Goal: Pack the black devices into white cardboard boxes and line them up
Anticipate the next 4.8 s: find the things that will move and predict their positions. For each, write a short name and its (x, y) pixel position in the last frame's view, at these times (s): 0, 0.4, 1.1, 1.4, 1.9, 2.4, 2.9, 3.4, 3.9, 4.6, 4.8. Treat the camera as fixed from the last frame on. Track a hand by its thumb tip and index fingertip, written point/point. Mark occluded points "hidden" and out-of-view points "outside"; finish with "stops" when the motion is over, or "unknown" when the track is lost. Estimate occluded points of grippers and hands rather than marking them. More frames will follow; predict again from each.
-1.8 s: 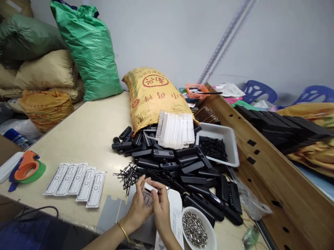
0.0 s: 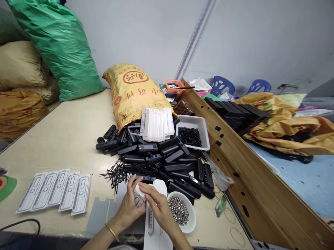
white cardboard box: (139, 195) (138, 195) (55, 189) (53, 193) stops
black plastic device: (127, 149) (127, 149) (127, 149) (127, 149) (143, 159) (133, 178) (133, 178) (133, 179) (135, 179) (135, 182) (135, 181)
left hand: (143, 200)/(135, 175) (143, 200)/(134, 175) (71, 179)/(63, 167) (151, 155)/(152, 146) (146, 159)/(147, 150) (132, 172)/(134, 168) (132, 172)/(134, 168) (133, 173)/(134, 168) (135, 171)/(136, 168) (134, 175)/(137, 172) (134, 175)/(135, 171)
right hand: (145, 192)/(138, 186) (143, 197)/(135, 191) (177, 193)/(174, 194) (181, 202)/(177, 205) (179, 199)/(178, 200) (153, 185)/(153, 183) (151, 182)/(150, 180) (153, 185)/(150, 186) (155, 187)/(152, 187) stops

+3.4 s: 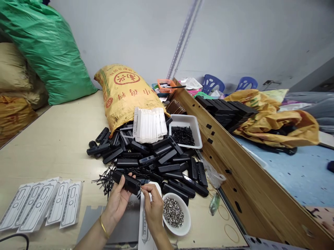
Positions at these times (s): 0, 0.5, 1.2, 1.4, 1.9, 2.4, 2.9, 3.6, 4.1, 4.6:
black plastic device: (126, 183) (128, 182) (128, 186) (128, 185) (126, 183) (120, 178) (119, 180) (114, 181) (112, 180) (133, 189)
left hand: (125, 176)/(126, 171) (126, 175)/(128, 171) (126, 179)/(129, 175) (125, 179)/(128, 174) (123, 178)/(125, 173) (115, 173)/(115, 167) (116, 177)/(115, 169) (115, 182)/(116, 176) (108, 177)/(111, 170) (121, 182)/(130, 198)
right hand: (145, 188)/(142, 189) (147, 190)/(144, 190) (146, 191)/(144, 193) (145, 192)/(142, 192) (144, 191)/(142, 192) (137, 187)/(135, 185) (136, 191)/(132, 195) (160, 190)/(159, 189) (150, 191)/(149, 193) (141, 177)/(138, 172)

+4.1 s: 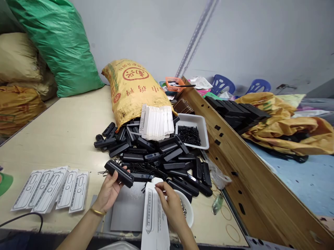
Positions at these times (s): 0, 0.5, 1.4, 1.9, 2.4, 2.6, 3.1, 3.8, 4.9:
black plastic device: (120, 174) (139, 185) (138, 193) (139, 194) (139, 189) (140, 189) (145, 185) (137, 193) (129, 175)
white cardboard box: (154, 214) (154, 214) (154, 214) (154, 214) (154, 214) (154, 214) (154, 214) (154, 214) (153, 191)
left hand: (117, 170)/(120, 164) (129, 176)/(137, 191) (116, 194)/(115, 195) (119, 193)/(118, 195) (125, 191)/(124, 181) (117, 189)/(115, 176) (111, 187)/(119, 181) (103, 184)/(102, 173) (127, 187)/(125, 175)
right hand: (157, 187)/(156, 188) (149, 173)/(145, 168) (149, 185)/(149, 180) (149, 186)/(149, 181) (148, 185)/(150, 184) (146, 191)/(153, 185) (150, 176)/(153, 178) (130, 196)/(138, 189) (161, 197)/(159, 185)

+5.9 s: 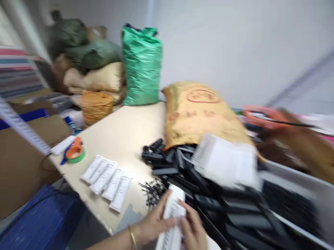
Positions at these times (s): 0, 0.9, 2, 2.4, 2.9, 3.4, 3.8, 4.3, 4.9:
black plastic device: hidden hidden (184, 218) (166, 212) (180, 224) hidden hidden hidden hidden
white cardboard box: (171, 219) (166, 243) (165, 221) (172, 214) (187, 227) (179, 223) (180, 225) (107, 180) (109, 185)
black plastic device: (155, 160) (155, 160) (155, 160) (155, 160) (155, 160) (155, 160) (155, 160) (155, 160) (160, 168)
left hand: (178, 224)/(174, 194) (171, 204)/(160, 183) (167, 228)/(167, 205) (171, 223)/(165, 194) (183, 236)/(177, 203) (184, 237)/(177, 203) (188, 239)/(181, 212) (114, 174)/(108, 160) (157, 172)/(157, 162)
right hand: (184, 216)/(182, 205) (185, 206)/(180, 203) (197, 212)/(193, 205) (183, 240)/(179, 244) (219, 231)/(216, 226) (180, 224)/(177, 221) (180, 233)/(176, 218) outside/(215, 246) outside

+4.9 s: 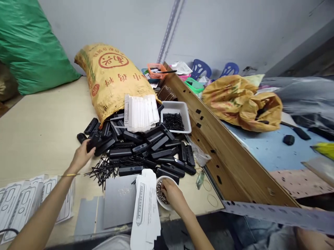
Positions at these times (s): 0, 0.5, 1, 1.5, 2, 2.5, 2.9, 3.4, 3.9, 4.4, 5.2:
black plastic device: (93, 144) (120, 178) (117, 171) (116, 175) (110, 167) (120, 161) (128, 150) (126, 153) (127, 154) (131, 157) (121, 153)
white cardboard box: (145, 207) (145, 207) (145, 207) (145, 207) (146, 200) (142, 204) (142, 205) (148, 203) (149, 203) (147, 204) (133, 188)
left hand: (95, 148)/(93, 140) (118, 172)/(121, 168) (114, 168)/(118, 161) (116, 170)/(118, 164) (113, 166)/(112, 159) (121, 157)/(118, 150) (129, 153)/(125, 145) (134, 155)/(133, 150) (127, 149)/(128, 149) (136, 161)/(130, 148) (132, 177)/(137, 170)
right hand: (166, 189)/(162, 189) (141, 179)/(141, 178) (134, 173)/(133, 174) (132, 177)/(131, 179) (152, 185)/(150, 180) (154, 187)/(151, 183) (154, 181)/(154, 182) (155, 182)/(155, 182) (148, 165)/(147, 167) (155, 185)/(155, 185) (148, 163)/(148, 163)

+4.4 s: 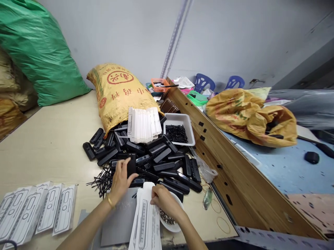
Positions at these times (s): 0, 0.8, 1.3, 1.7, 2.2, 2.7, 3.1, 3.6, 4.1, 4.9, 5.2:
black plastic device: (130, 167) (121, 163) (121, 163) (121, 163) (121, 163) (140, 169) (116, 174) (122, 178) hidden hidden hidden
white cardboard box: (145, 219) (131, 199) (132, 199) (131, 203) (129, 188) (109, 175) (107, 187) (121, 178) (125, 185) (118, 180) (78, 185)
left hand: (136, 172)/(131, 158) (131, 188)/(137, 182) (134, 181)/(129, 169) (135, 185)/(119, 166) (125, 197)/(126, 177) (113, 181)/(109, 165) (113, 187)/(111, 167) (125, 183)/(119, 164) (127, 188)/(126, 166) (130, 184)/(126, 169) (91, 182)/(87, 174)
right hand: (155, 199)/(155, 199) (146, 174)/(148, 174) (135, 170)/(135, 178) (132, 166)/(133, 170) (140, 162)/(135, 164) (135, 172)/(134, 160) (134, 165)/(129, 163) (135, 171)/(132, 173) (137, 178)/(135, 185) (125, 184)/(122, 178) (134, 181)/(132, 173)

